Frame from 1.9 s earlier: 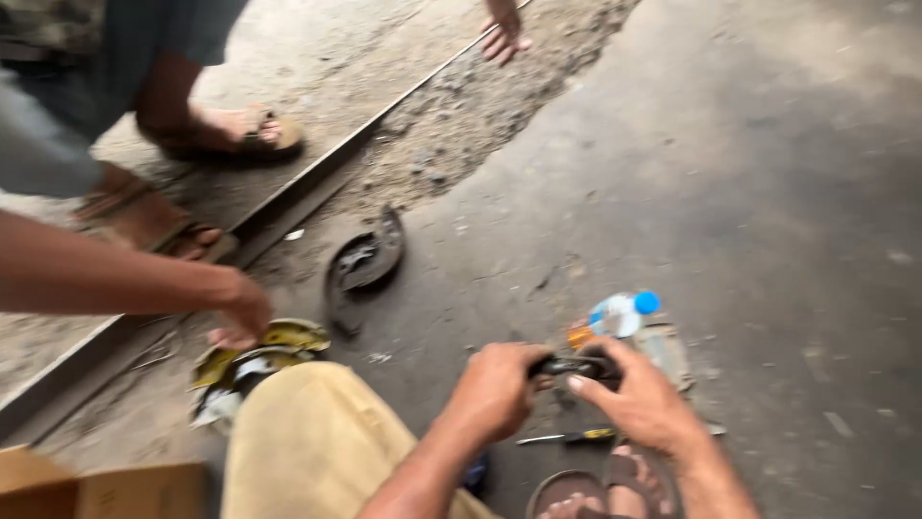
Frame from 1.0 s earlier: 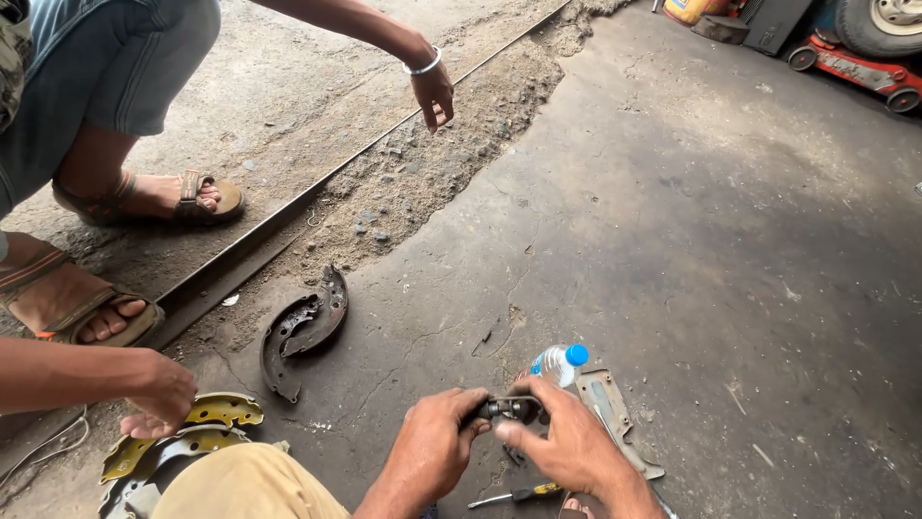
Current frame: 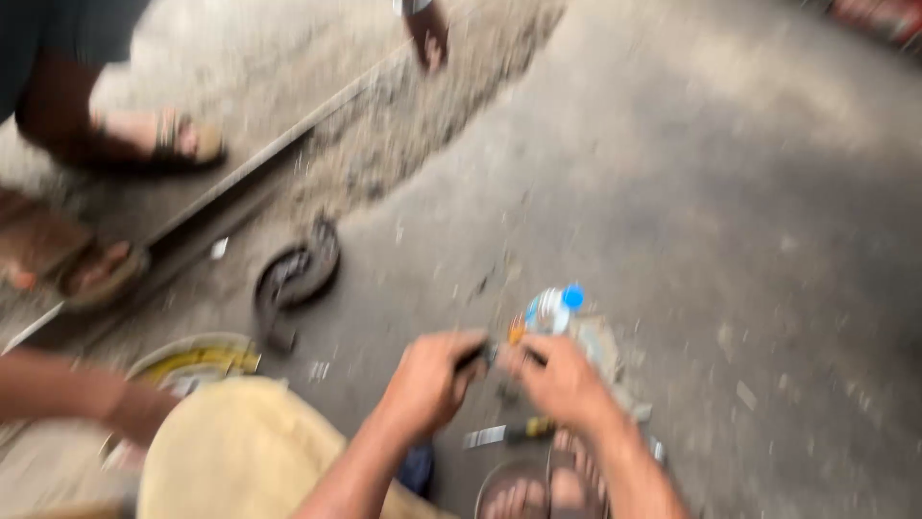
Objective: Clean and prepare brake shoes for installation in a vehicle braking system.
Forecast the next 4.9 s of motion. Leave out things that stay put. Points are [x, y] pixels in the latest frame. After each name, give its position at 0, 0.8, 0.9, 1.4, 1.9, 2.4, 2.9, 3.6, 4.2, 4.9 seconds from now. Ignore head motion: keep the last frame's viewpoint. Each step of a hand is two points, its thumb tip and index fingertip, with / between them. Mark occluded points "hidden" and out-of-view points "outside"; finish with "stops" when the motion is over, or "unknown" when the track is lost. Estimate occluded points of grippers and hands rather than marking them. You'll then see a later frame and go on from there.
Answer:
brake adjuster with hooked spring: [490, 353] [471, 372] [474, 370] [476, 368] [474, 370] [475, 368] [479, 374] [437, 350] [452, 361] [453, 359]
plastic bottle with blue cap: [547, 313] [547, 313] [547, 313] [547, 313] [547, 313] [547, 313] [547, 313] [540, 303] [516, 275] [525, 274]
left hand: [483, 379]/[485, 355] [468, 383]/[471, 357] [470, 384]/[473, 358] [473, 384]/[475, 358] [473, 386]/[476, 360] [473, 384]/[475, 360] [474, 384]/[474, 361] [445, 365]/[442, 351] [463, 373]/[460, 362] [465, 369]/[461, 359]
right hand: [506, 367]/[515, 364] [483, 369]/[506, 378] [485, 371]/[503, 380] [485, 373]/[501, 377] [485, 372]/[502, 375] [485, 376]/[503, 372] [499, 378]/[508, 383] [567, 305]/[541, 309] [502, 307]/[535, 281] [504, 306]/[546, 273]

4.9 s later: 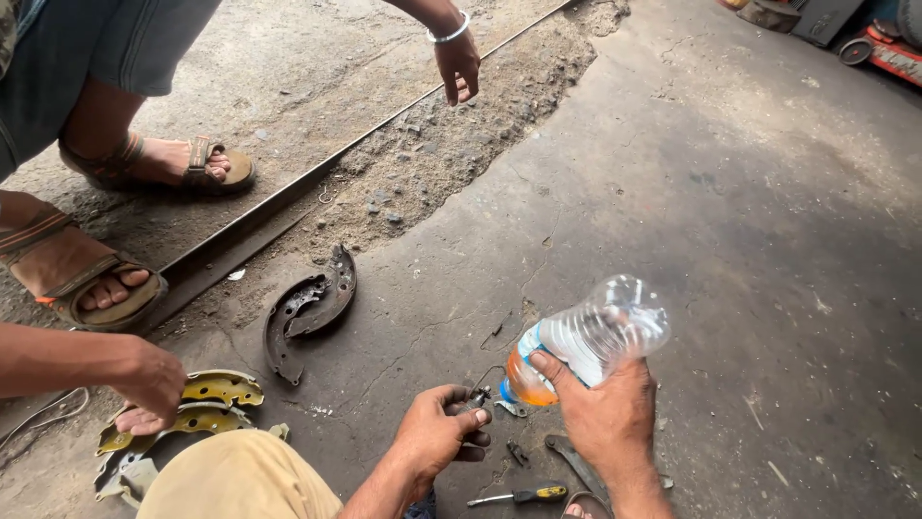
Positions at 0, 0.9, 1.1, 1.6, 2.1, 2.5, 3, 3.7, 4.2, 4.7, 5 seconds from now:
brake adjuster with hooked spring: [471, 401] [473, 410] [456, 404] [458, 393] [478, 410] [483, 407] [480, 415] [495, 399] stops
plastic bottle with blue cap: [586, 343] [593, 361] [583, 360] [566, 363] stops
left hand: [484, 414]/[479, 401] [476, 422]/[468, 404] [469, 417]/[465, 395] [469, 403]/[461, 387] [484, 422]/[476, 403] [482, 421]/[470, 408] [484, 425]/[474, 408] [500, 407]/[489, 390] [502, 410]/[491, 392] [494, 408]/[483, 393] [494, 408]/[483, 390]
right hand: [537, 356]/[582, 323] [587, 341]/[590, 337] [592, 351]/[567, 352] [560, 386]/[533, 390] [493, 404]/[496, 402] [498, 406]/[502, 385] [504, 403]/[502, 399] [516, 394]/[514, 391] [515, 397]/[511, 393] [507, 394]/[504, 391] [508, 392]/[506, 389]

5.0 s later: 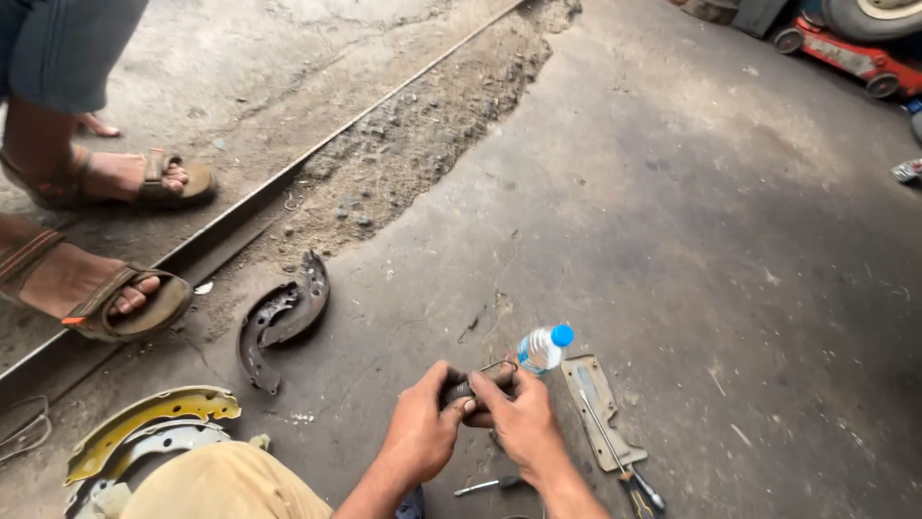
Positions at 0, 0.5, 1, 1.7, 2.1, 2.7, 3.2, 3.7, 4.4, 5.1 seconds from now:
brake adjuster with hooked spring: [462, 391] [460, 384] [452, 386] [453, 386] [454, 385] [453, 386] [449, 384] [449, 384] [427, 375] [400, 364]
dark blue rag: [411, 503] [411, 503] [411, 503] [411, 503] [411, 503] [411, 503] [411, 503] [411, 503] [450, 428] [460, 317]
left hand: [468, 402]/[457, 386] [459, 396]/[448, 381] [460, 397]/[449, 385] [459, 395]/[448, 385] [458, 395]/[447, 382] [459, 394]/[448, 382] [457, 393]/[447, 382] [452, 396]/[442, 386] [435, 388]/[424, 372] [408, 375]/[392, 366]
right hand: [481, 385]/[480, 382] [485, 385]/[473, 370] [469, 383]/[467, 377] [468, 379]/[466, 374] [474, 382]/[470, 373] [470, 382]/[465, 371] [469, 382]/[466, 365] [469, 387]/[461, 369] [469, 427]/[470, 421] [475, 305]/[476, 323]

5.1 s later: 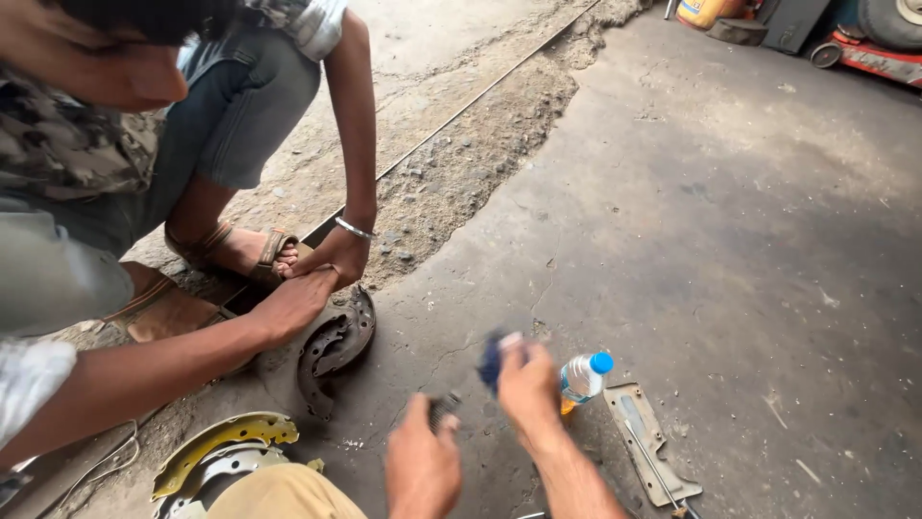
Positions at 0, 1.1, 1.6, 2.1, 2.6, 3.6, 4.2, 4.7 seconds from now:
brake adjuster with hooked spring: [442, 407] [482, 424] [480, 436] [475, 473] [511, 470] [448, 412] [463, 399] [494, 411]
dark blue rag: [497, 360] [469, 426] [457, 429] [357, 410] [379, 410] [438, 472] [458, 472] [470, 471]
small metal adjuster fork: hidden hidden hidden hidden hidden [536, 479] [509, 427] [524, 398]
left hand: [449, 417]/[435, 408] [485, 432]/[489, 424] [432, 394]/[453, 427] [341, 401]/[353, 386] [370, 437]/[379, 418] [449, 421]/[443, 413] [454, 406]/[453, 398] [483, 420]/[483, 406]
right hand: [510, 349]/[514, 365] [504, 408]/[485, 408] [491, 433]/[483, 418] [491, 455]/[479, 446] [528, 451]/[514, 449] [529, 480]/[541, 465] [521, 424]/[517, 422] [540, 390]/[540, 386]

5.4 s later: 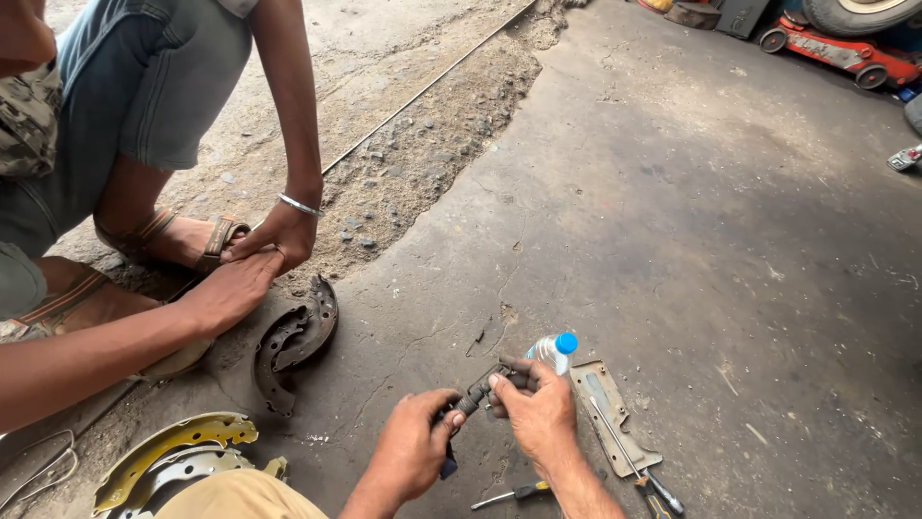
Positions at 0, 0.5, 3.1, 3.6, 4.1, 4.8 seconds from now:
brake adjuster with hooked spring: [473, 398] [505, 440] hidden hidden hidden [469, 468]
dark blue rag: [447, 461] [353, 467] hidden hidden hidden [403, 497]
yellow and silver brake shoe: hidden hidden outside outside outside [256, 434]
left hand: [460, 416]/[458, 402] [311, 412]/[300, 396] outside outside outside outside
right hand: [495, 382]/[503, 364] [510, 424]/[539, 422] unknown

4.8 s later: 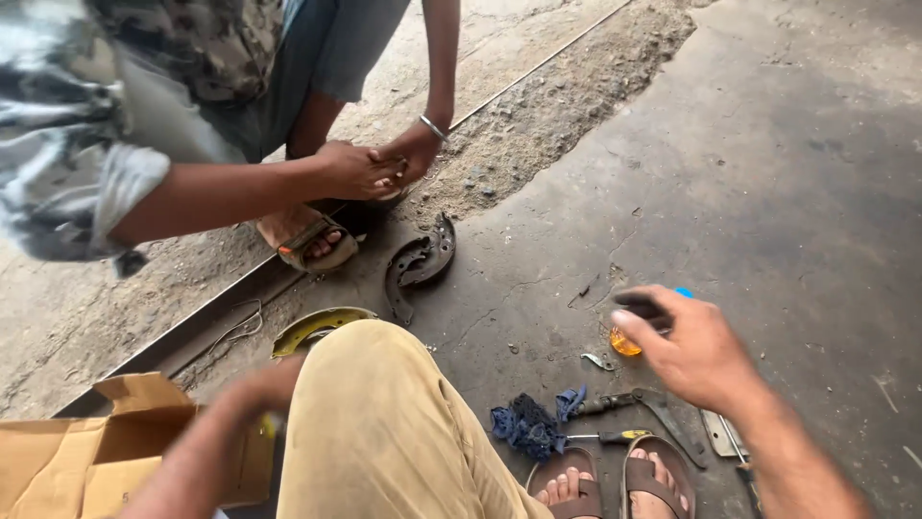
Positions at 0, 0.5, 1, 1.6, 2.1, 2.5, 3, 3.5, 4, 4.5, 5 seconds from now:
yellow and silver brake shoe: [434, 329] [517, 221] [526, 249] [538, 335] [542, 329] [553, 315] [652, 332] [590, 312] [562, 322] [587, 342] [646, 340]
yellow and silver brake shoe: hidden hidden hidden [390, 384] [386, 392] [383, 396] [514, 306] [542, 328] [540, 312] [542, 314] [486, 301]
left hand: [344, 395]/[347, 373] [473, 164]/[529, 230] [476, 224]/[542, 255] [481, 296]/[495, 328] [385, 439]/[371, 418] [411, 378]/[389, 396] [463, 258]/[539, 291] [516, 285]/[531, 294] [539, 327]/[550, 309] [541, 306]/[562, 293] [487, 292]/[494, 297]
right hand: [615, 316]/[619, 299] [574, 281]/[541, 275] [550, 323]/[546, 294] [551, 304]/[534, 317] [583, 291]/[526, 310] [595, 277]/[538, 295] [713, 297]/[640, 308] [600, 315]/[591, 311] [552, 338]/[561, 334] [589, 362]/[585, 350] [654, 344]/[639, 322]

